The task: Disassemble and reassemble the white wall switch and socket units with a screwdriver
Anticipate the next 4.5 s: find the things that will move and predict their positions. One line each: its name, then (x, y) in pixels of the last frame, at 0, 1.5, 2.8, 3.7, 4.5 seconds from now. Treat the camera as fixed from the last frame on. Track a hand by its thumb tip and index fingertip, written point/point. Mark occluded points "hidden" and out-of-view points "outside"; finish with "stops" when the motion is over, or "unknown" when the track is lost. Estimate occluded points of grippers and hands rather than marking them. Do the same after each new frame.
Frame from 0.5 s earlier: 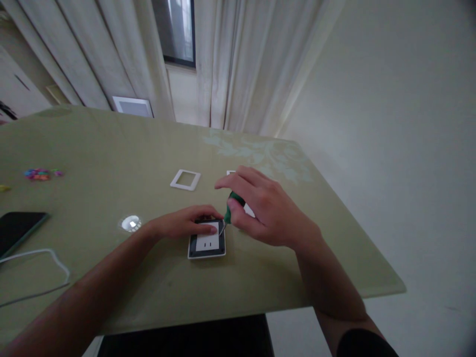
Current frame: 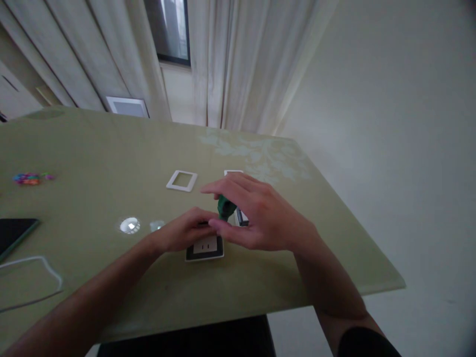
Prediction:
green-handled screwdriver: (225, 210) (233, 207) (234, 204) (234, 204) (229, 201)
left hand: (224, 230)/(220, 238) (227, 234)/(224, 229) (226, 228)/(231, 235) (230, 227)/(225, 225) (230, 227)/(225, 216)
right hand: (214, 218)/(201, 197) (208, 216)/(209, 194) (212, 209)/(210, 187) (212, 211)/(211, 190) (215, 203)/(214, 180)

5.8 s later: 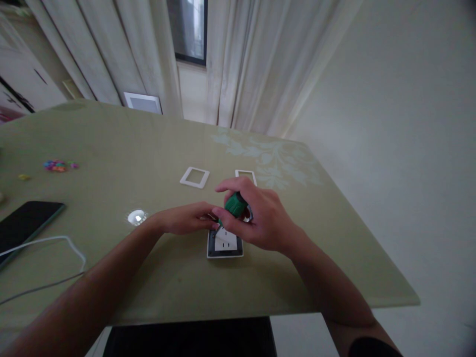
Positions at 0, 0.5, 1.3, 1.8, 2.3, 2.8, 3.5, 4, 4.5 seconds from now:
green-handled screwdriver: (231, 210) (232, 213) (236, 212) (234, 214) (234, 225) (231, 218) (235, 220) (238, 214) (233, 218)
white socket back box: (225, 257) (226, 257) (231, 259) (231, 259) (227, 259) (227, 264) (227, 259) (239, 254) (238, 255)
left hand: (219, 228)/(220, 232) (225, 228)/(226, 233) (227, 229)/(225, 233) (229, 231)/(227, 234) (228, 229)/(230, 233) (226, 241)/(230, 249) (220, 241)/(227, 237) (227, 263)/(239, 234) unknown
right hand: (216, 214)/(215, 194) (219, 220)/(227, 213) (222, 214)/(233, 211) (229, 216)/(230, 218) (239, 232)/(225, 225) (235, 213)/(222, 206) (223, 227)/(224, 223) (224, 220)/(230, 217) (229, 224)/(221, 214)

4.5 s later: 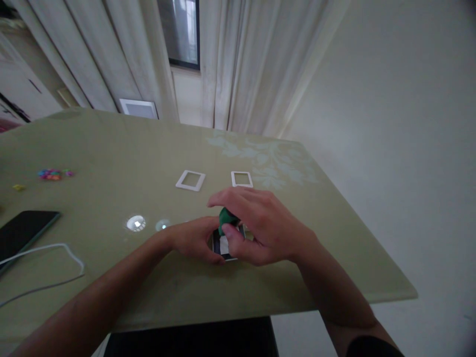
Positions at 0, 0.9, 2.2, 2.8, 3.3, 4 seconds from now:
green-handled screwdriver: (225, 219) (229, 213) (231, 213) (232, 212) (278, 179) (276, 182)
white socket module with dark frame: (229, 243) (229, 246) (229, 244) (228, 243) (229, 237) (228, 224)
white socket back box: (234, 256) (229, 260) (228, 258) (228, 258) (233, 258) (231, 239)
right hand: (221, 225)/(214, 216) (209, 219)/(207, 199) (209, 218)/(210, 194) (210, 214)/(211, 190) (288, 158)/(301, 154) (294, 174)/(292, 186)

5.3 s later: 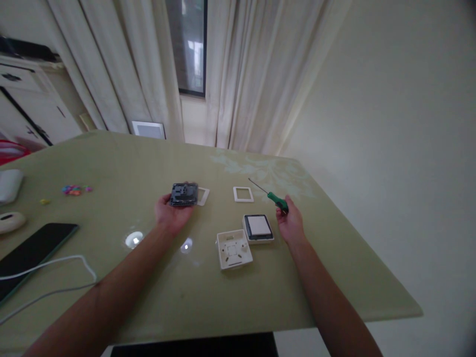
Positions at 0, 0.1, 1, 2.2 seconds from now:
green-handled screwdriver: (272, 197) (272, 196) (208, 191) (224, 179)
white socket module with dark frame: (184, 194) (183, 194) (188, 196) (201, 183)
left hand: (174, 192)/(183, 180) (173, 192)/(181, 179) (177, 194)/(182, 182) (188, 192)/(189, 181)
right hand: (284, 193)/(285, 200) (284, 193)/(285, 200) (190, 198)/(201, 196) (208, 183)/(215, 183)

